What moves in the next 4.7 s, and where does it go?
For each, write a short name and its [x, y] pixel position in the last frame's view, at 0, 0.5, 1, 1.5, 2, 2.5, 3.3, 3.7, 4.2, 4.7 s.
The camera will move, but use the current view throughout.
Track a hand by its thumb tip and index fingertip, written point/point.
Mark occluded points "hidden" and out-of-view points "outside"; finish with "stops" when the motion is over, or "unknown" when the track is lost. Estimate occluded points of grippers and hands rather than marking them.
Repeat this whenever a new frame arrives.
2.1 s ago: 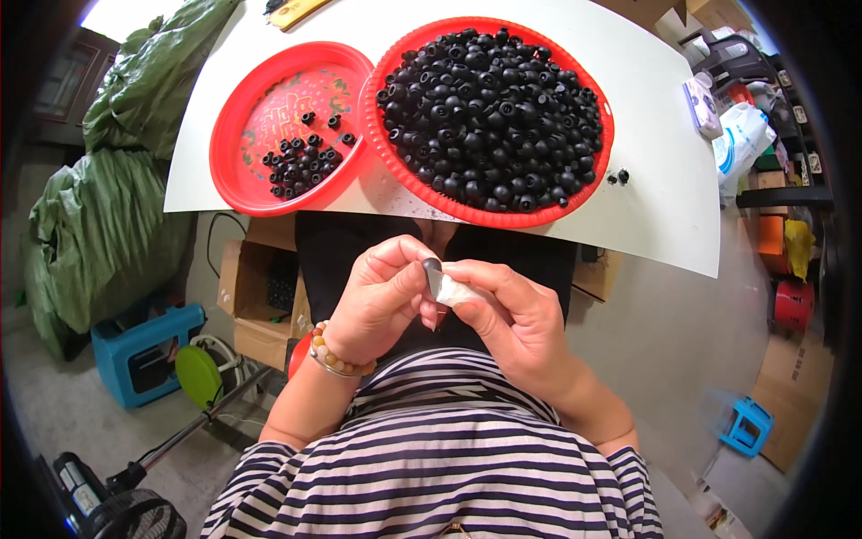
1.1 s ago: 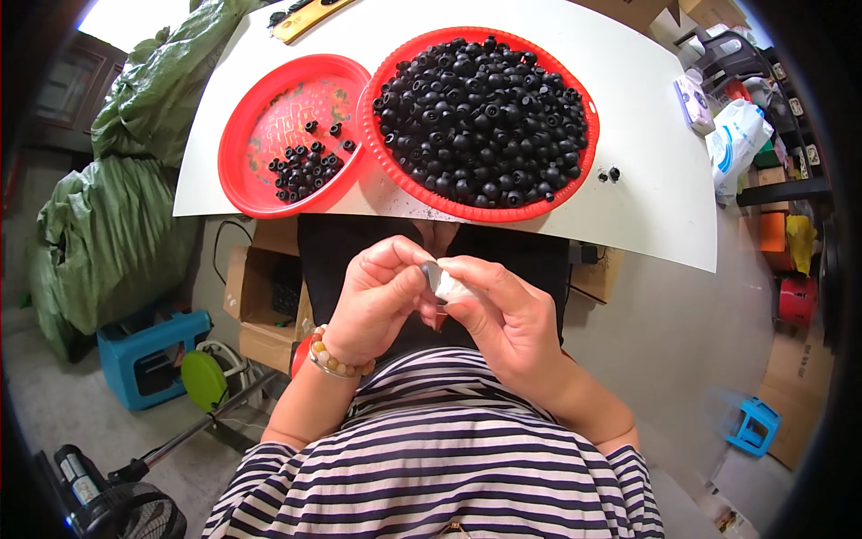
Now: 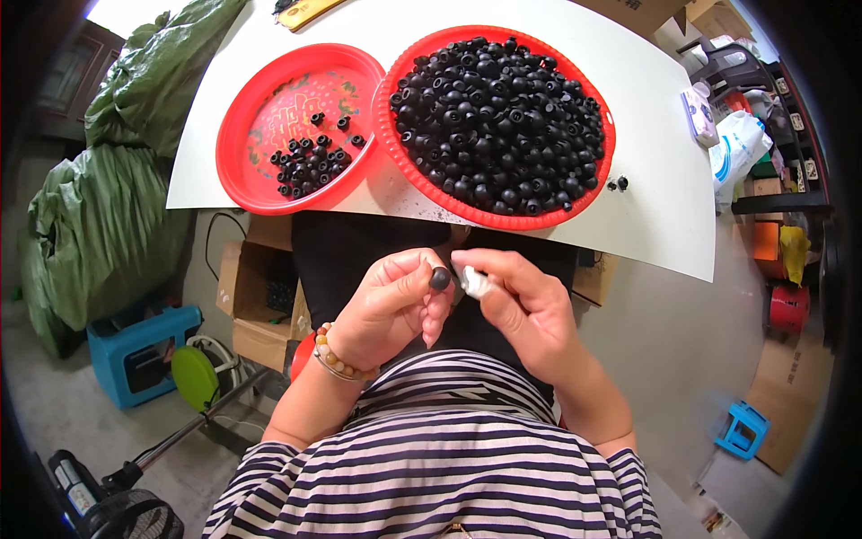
small knife with white wrapped handle: [473, 282] [470, 300] [464, 299] [467, 284] [468, 291] [461, 274] [459, 267] [453, 297] [471, 321] [466, 317]
small round black plastic cap: [439, 278] [438, 275] [439, 281] [435, 267] [438, 267] [435, 268] [356, 208] hidden hidden hidden
left hand: [423, 264]/[439, 283] [418, 260]/[438, 283] [422, 269]/[436, 287] [420, 267]/[426, 258] [427, 276]/[428, 255] [428, 275]/[427, 254] [351, 219]/[347, 205] [321, 173]/[315, 148] [470, 197]/[480, 186] [476, 180]/[481, 169]
right hand: [482, 297]/[463, 265] [472, 316]/[461, 274] [471, 313]/[458, 281] [477, 300]/[464, 270] [467, 305]/[455, 266] [469, 287]/[452, 255] [448, 284]/[439, 266] [438, 318]/[433, 300] [453, 343]/[448, 320] [449, 338]/[444, 317]

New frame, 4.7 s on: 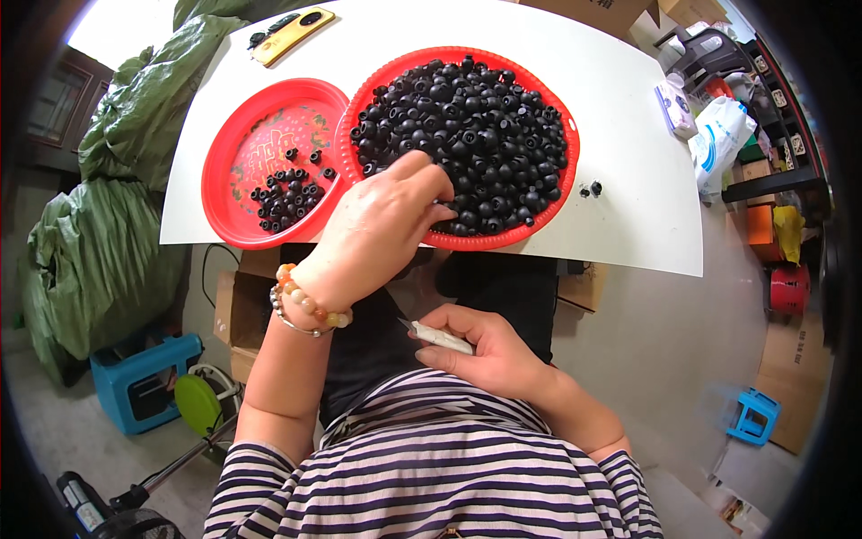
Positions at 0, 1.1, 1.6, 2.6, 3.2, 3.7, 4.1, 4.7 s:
small knife with white wrapped handle: [438, 337] [459, 299] [459, 304] [426, 311] [422, 306] [424, 317] [426, 315] [412, 278]
small round black plastic cap: hidden hidden [440, 163] [416, 293] [410, 293] [408, 288] [410, 294] [429, 299]
left hand: [435, 205]/[438, 194] [420, 183]/[426, 160] [419, 176]/[414, 161] [391, 296]/[404, 279] [391, 299]/[405, 283] [376, 293]/[400, 275] [381, 295]/[405, 279] [389, 305]/[402, 286]
right hand: [422, 358]/[417, 338] [442, 315]/[435, 302] [444, 317]/[437, 308] [427, 327]/[415, 293] [419, 327]/[415, 295] [421, 332]/[410, 300] [424, 328]/[412, 301] [398, 299]/[403, 288]

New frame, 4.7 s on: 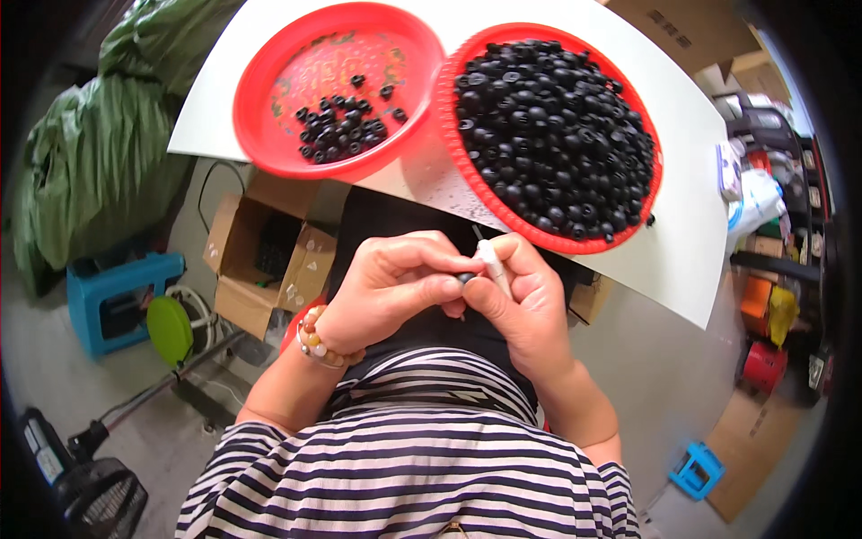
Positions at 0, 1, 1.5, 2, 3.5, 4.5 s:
small knife with white wrapped handle: [492, 264] [440, 263] [432, 265] hidden [435, 283] [427, 273]
small round black plastic cap: [465, 279] [266, 137] stops
left hand: [454, 285]/[473, 268] [291, 271]/[293, 275] [367, 273]/[371, 273] [413, 242]/[415, 242] [395, 263]/[397, 263] [388, 275]/[392, 275]
right hand: [472, 284]/[476, 271] [424, 283]/[429, 277] [413, 283]/[421, 281] [435, 299]/[432, 294] [415, 286]/[412, 287] [403, 274]/[406, 280]

